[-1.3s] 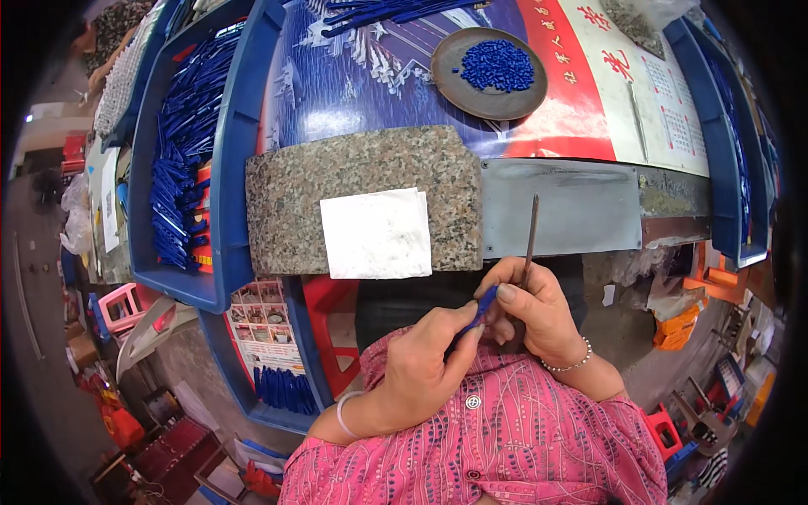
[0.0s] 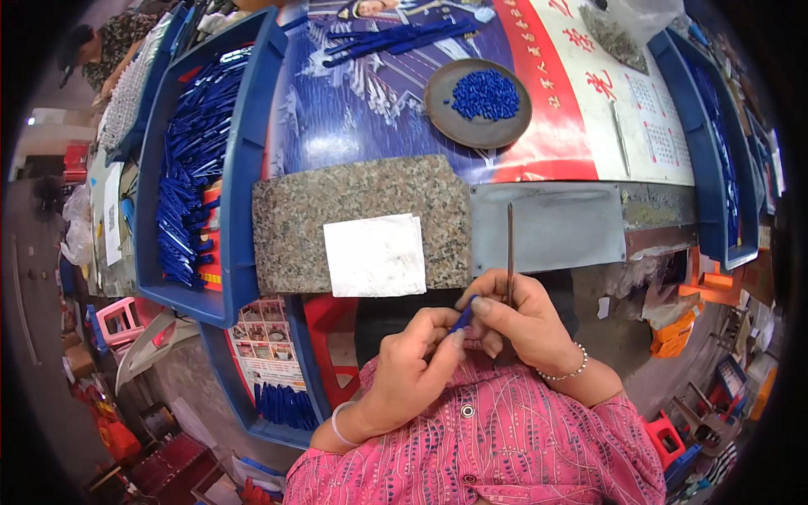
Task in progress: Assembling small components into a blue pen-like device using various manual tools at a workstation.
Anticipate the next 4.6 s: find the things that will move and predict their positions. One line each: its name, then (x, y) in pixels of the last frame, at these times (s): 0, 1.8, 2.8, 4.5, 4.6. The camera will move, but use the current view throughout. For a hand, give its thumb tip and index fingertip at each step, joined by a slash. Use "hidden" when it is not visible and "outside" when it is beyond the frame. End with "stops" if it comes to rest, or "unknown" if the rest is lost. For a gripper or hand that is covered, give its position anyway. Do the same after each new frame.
blue plastic pen-like piece: (458, 324) (321, 224) (326, 225) (333, 226) (333, 226)
dark-handled screwdriver: (510, 263) (373, 226) (378, 228) stops
left hand: (459, 335)/(458, 323) (325, 231)/(345, 228) (331, 231)/(348, 229) (340, 235)/(334, 238) (340, 234)/(334, 237)
right hand: (477, 302)/(469, 306) (422, 262)/(387, 221) (425, 265)/(388, 222) (434, 258)/(388, 217) (437, 259)/(390, 218)

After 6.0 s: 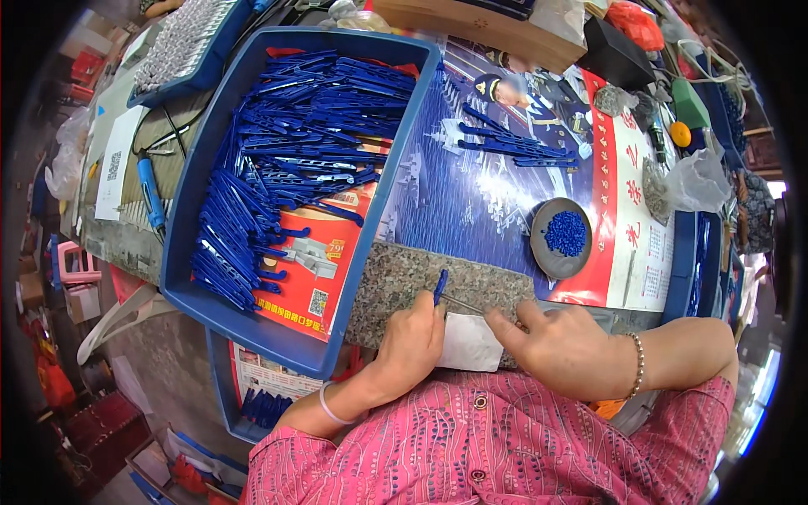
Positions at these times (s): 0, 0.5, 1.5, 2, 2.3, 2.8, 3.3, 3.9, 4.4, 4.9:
blue plastic pen-like piece: hidden (433, 294) (472, 383) (482, 374) (478, 375) (483, 373) (478, 373) (469, 371) (454, 370) (452, 358)
dark-handled screwdriver: (490, 316) (487, 312) (498, 327) (511, 328) (522, 330) (517, 327) (520, 325) (514, 325) (513, 278) (504, 369)
folded white paper: (468, 342) (468, 342) (468, 342) (468, 342) (468, 342) (468, 342) (468, 342) (468, 342) (473, 306) (479, 290)
right hand: (526, 347)/(500, 313) (514, 342)/(497, 309) (488, 368)/(484, 359) (495, 370)/(493, 359) (505, 367)/(498, 351) (501, 367)/(494, 350) (503, 365)/(494, 350) (498, 360)/(492, 347) (501, 308)/(495, 305) (532, 398)/(524, 369)

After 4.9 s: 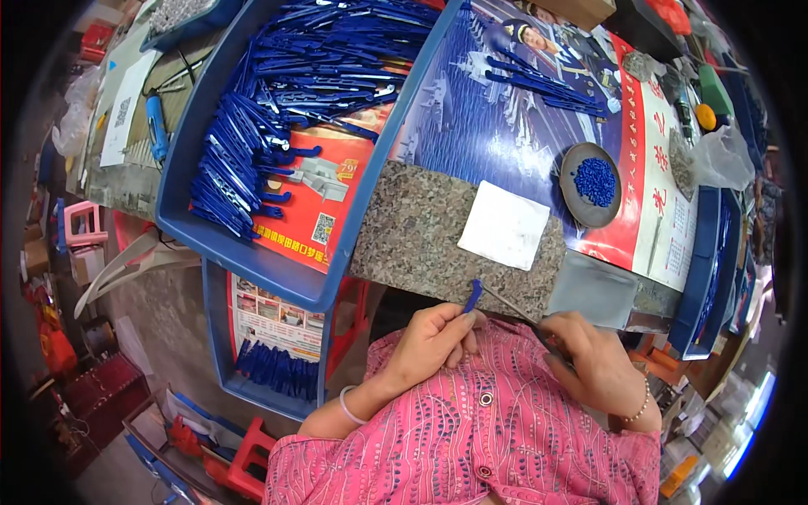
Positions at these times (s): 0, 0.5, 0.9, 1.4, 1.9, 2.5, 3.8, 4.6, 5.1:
blue plastic pen-like piece: (468, 307) (468, 308) (468, 309) (466, 311) (468, 310) (462, 305) (457, 302) (501, 342) (517, 350)
dark-handled screwdriver: (528, 319) (531, 338) (531, 337) (532, 336) (528, 341) (525, 342) (529, 346) (545, 293) (653, 238)
left hand: (469, 317)/(480, 324) (472, 316)/(479, 331) (473, 316)/(472, 337) (473, 318)/(471, 335) (471, 319)/(462, 324) (467, 316)/(456, 322) (463, 312)/(461, 316) (504, 350)/(505, 337) (509, 356)/(510, 354)
right hand: (556, 356)/(551, 320) (567, 378)/(554, 348) (564, 376)/(551, 346) (562, 377)/(550, 346) (555, 379)/(544, 344) (545, 374)/(538, 342) (546, 363)/(540, 338) (522, 333)/(518, 317) (640, 253)/(655, 232)

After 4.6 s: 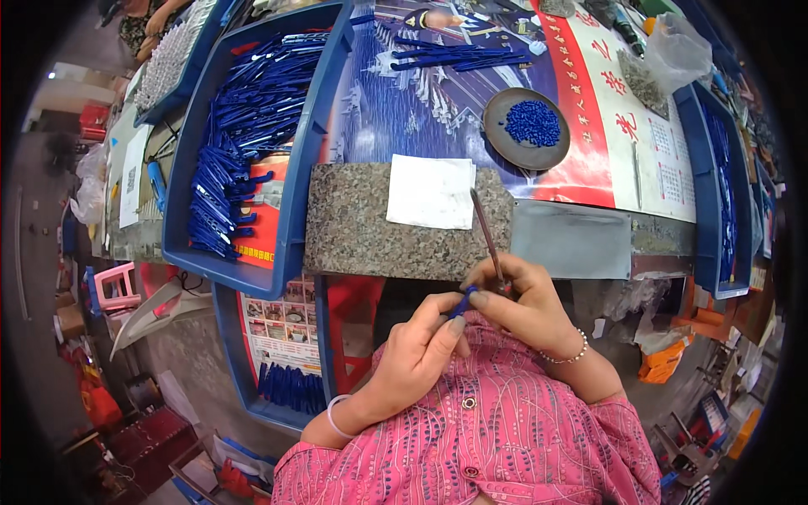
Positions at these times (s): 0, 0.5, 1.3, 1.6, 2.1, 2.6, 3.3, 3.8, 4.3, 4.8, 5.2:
blue plastic pen-like piece: (457, 312) (482, 320) (471, 335) (470, 329) (468, 325) (468, 312) (469, 305) (468, 291) (466, 291) (485, 301) (473, 303)
dark-handled screwdriver: (491, 249) (618, 159) (570, 139) stops
slim metal tweezers: (636, 177) (642, 178) (653, 180) (531, 311) (504, 324) (497, 316) (492, 308) (483, 306) (481, 307) (494, 294) (504, 309)
left hand: (459, 319)/(465, 307) (473, 327)/(476, 325) (469, 316)/(487, 317) (468, 307)/(484, 309) (461, 306)/(477, 304) (466, 308)/(471, 296) (472, 304)/(470, 290) (471, 301)/(465, 286) (469, 301)/(463, 287) (484, 308)/(486, 298) (469, 298)/(477, 291)
right hand: (477, 297)/(472, 282) (614, 184)/(624, 155) (657, 187)/(658, 177) (550, 322)/(565, 310) (516, 336)/(515, 313) (513, 327)/(512, 304) (504, 318)/(504, 295) (488, 317)/(488, 286) (490, 316)/(486, 283) (503, 299)/(501, 286) (515, 318)/(514, 298)

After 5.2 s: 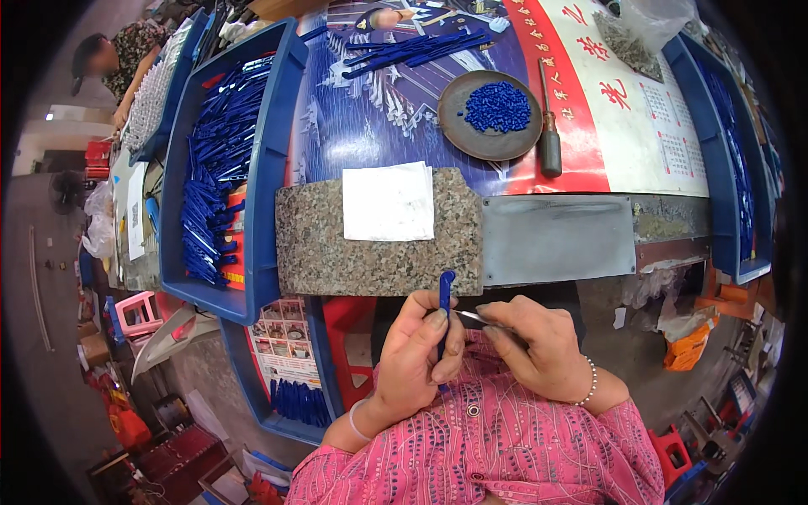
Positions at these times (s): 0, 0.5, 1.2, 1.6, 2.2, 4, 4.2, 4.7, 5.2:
blue plastic pen-like piece: (444, 318) (445, 323) (460, 331) (448, 345) (449, 332) (441, 338) stops
slim metal tweezers: (486, 322) (481, 324) (491, 320) (486, 326) (487, 319) (472, 350) (466, 369) (496, 320) (514, 312)
left hand: (439, 314)/(449, 305) (445, 332)/(441, 316) (455, 337)/(461, 327) (451, 329)/(469, 324) (448, 330)/(456, 320) (441, 353)/(441, 324) (440, 352)/(445, 328) (432, 331)/(453, 322) (435, 327)/(459, 318)
right hand: (494, 333)/(490, 311) (501, 338)/(494, 316) (521, 328)/(505, 314) (515, 339)/(496, 322) (513, 333)/(496, 312) (454, 337)/(455, 327) (455, 344)/(450, 336) (496, 328)/(488, 305) (517, 317)/(510, 297)

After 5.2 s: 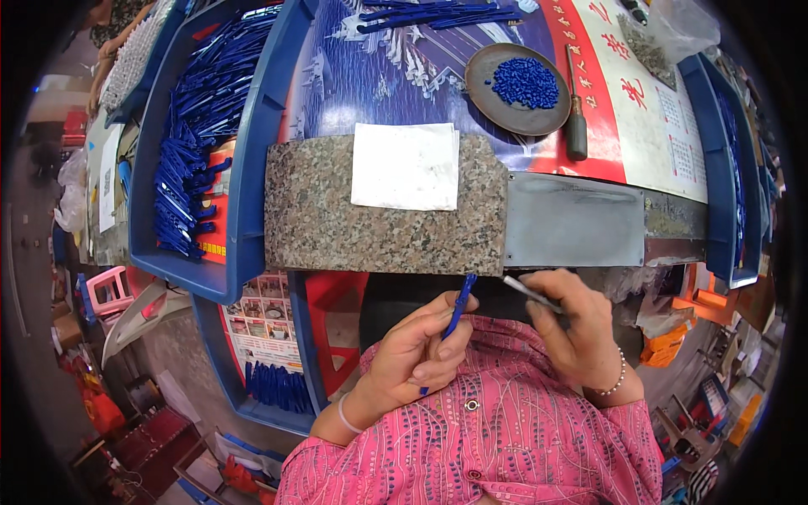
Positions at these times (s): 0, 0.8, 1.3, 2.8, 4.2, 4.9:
blue plastic pen-like piece: (451, 327) (430, 304) (440, 281) (439, 285) (446, 282) (444, 275)
slim metal tweezers: (537, 297) (498, 299) (486, 292) (466, 288) (462, 285) (455, 281)
left hand: (446, 310)/(474, 301) (428, 302)/(458, 302) (442, 289)/(463, 290) (448, 290)/(452, 303) (455, 296)/(445, 299) (455, 298)/(442, 295)
right hand: (538, 302)/(534, 280) (496, 316)/(491, 290) (495, 309)/(487, 284) (489, 312)/(480, 280) (479, 313)/(485, 306) (480, 311)/(484, 307)

